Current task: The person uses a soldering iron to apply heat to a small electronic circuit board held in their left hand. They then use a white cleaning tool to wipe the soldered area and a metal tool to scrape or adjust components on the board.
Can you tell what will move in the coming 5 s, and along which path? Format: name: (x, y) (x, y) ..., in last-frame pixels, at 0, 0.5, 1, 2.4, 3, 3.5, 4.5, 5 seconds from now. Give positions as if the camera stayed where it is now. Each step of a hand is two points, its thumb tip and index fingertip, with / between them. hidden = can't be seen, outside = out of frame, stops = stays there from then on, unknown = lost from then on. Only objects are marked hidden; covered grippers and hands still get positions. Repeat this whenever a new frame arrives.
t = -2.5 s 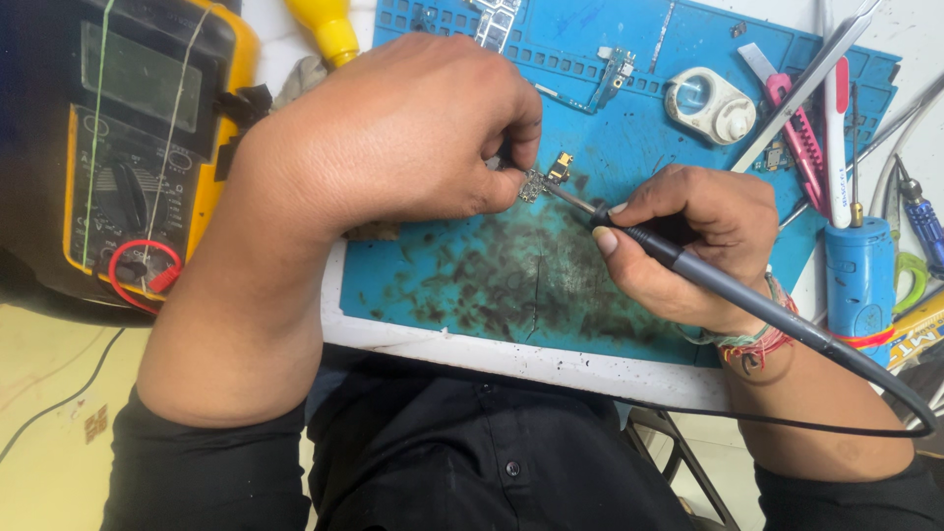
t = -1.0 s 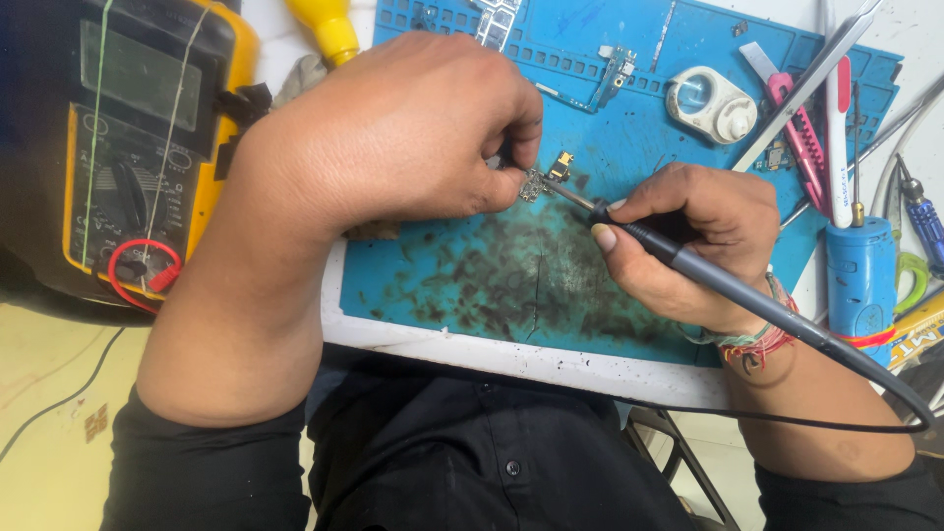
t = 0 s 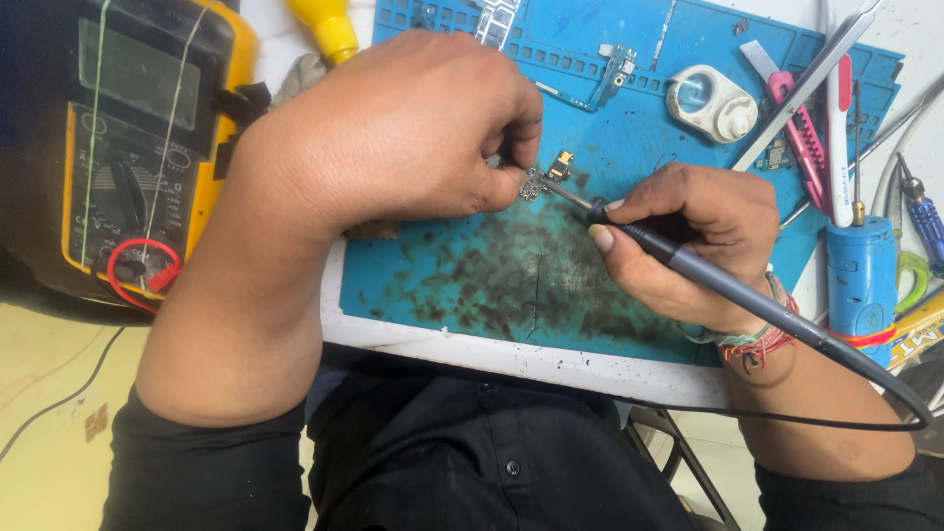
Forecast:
grey corded soldering iron: (708, 276) (710, 276) (710, 276) (739, 269) (643, 223) (627, 295) (687, 221) (691, 240)
small dark circuit board: (531, 180) (532, 181) (531, 180) (537, 175) (485, 159) (520, 176) (520, 141) (520, 141)
left hand: (503, 180)/(508, 158) (503, 181)/(507, 159) (503, 180)/(507, 159) (508, 183)/(511, 157) (505, 247)/(499, 209) (500, 264)/(508, 174) (482, 283)/(469, 255) (520, 305)/(496, 234)
right hand: (605, 226)/(627, 214) (606, 226)/(628, 215) (608, 226)/(629, 214) (631, 203)/(656, 200) (590, 188)/(592, 132) (582, 263)/(573, 225) (616, 168)/(642, 135) (598, 186)/(622, 177)

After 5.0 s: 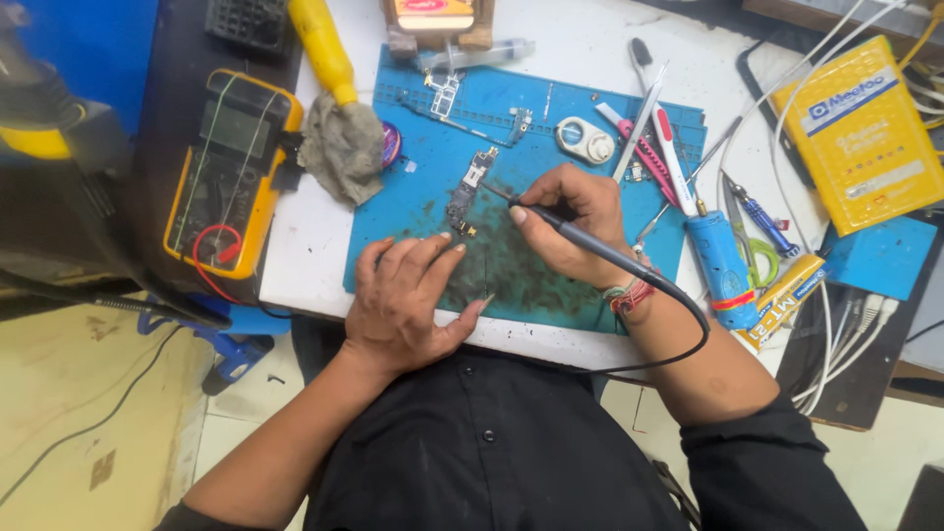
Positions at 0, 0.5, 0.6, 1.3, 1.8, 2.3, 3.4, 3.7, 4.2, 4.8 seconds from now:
grey corded soldering iron: (584, 240) (583, 234) (578, 242) (564, 281) (561, 284) (555, 282) stops
right hand: (520, 211)/(535, 204) (523, 207)/(535, 202) (521, 210)/(533, 203) (509, 252)/(518, 243) (506, 250)/(517, 244) (499, 250)/(511, 245) stops

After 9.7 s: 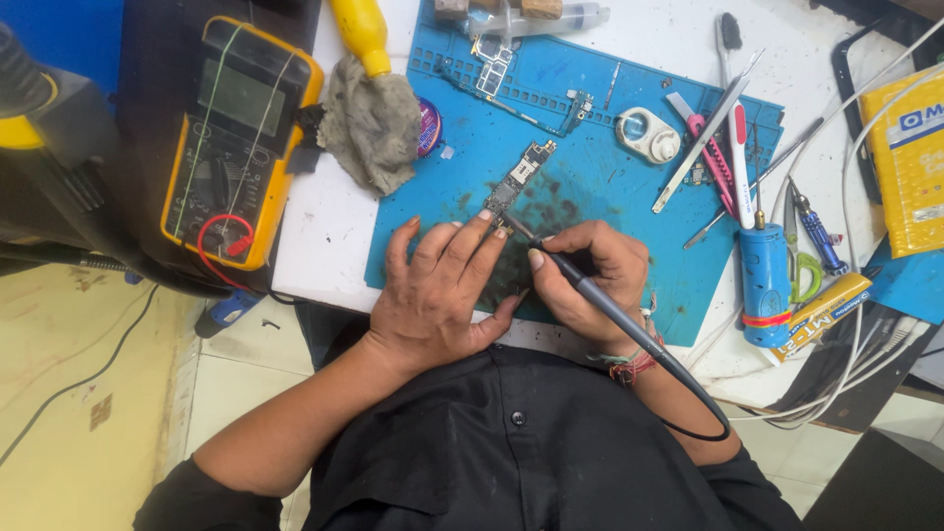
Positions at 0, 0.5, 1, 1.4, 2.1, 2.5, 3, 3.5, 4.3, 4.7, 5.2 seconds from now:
grey corded soldering iron: (594, 295) (593, 292) (603, 287) (639, 293) (678, 289) (668, 280) (620, 276) (611, 282) stops
small dark circuit board: (516, 180) (515, 179) (514, 177) (523, 188) (529, 194) (516, 186) (499, 165) stops
left hand: (512, 299)/(495, 230) (510, 299)/(494, 230) (511, 297)/(496, 228) (512, 293)/(522, 244) (526, 243)/(527, 206) (525, 232)/(529, 179) (516, 259)/(515, 212) stops
right hand: (538, 250)/(552, 245) (535, 250)/(549, 244) (544, 242)/(559, 234) (594, 224)/(595, 198) (646, 222)/(667, 192) (621, 222)/(633, 203) (565, 231)/(581, 225) (556, 233)/(572, 231) stops

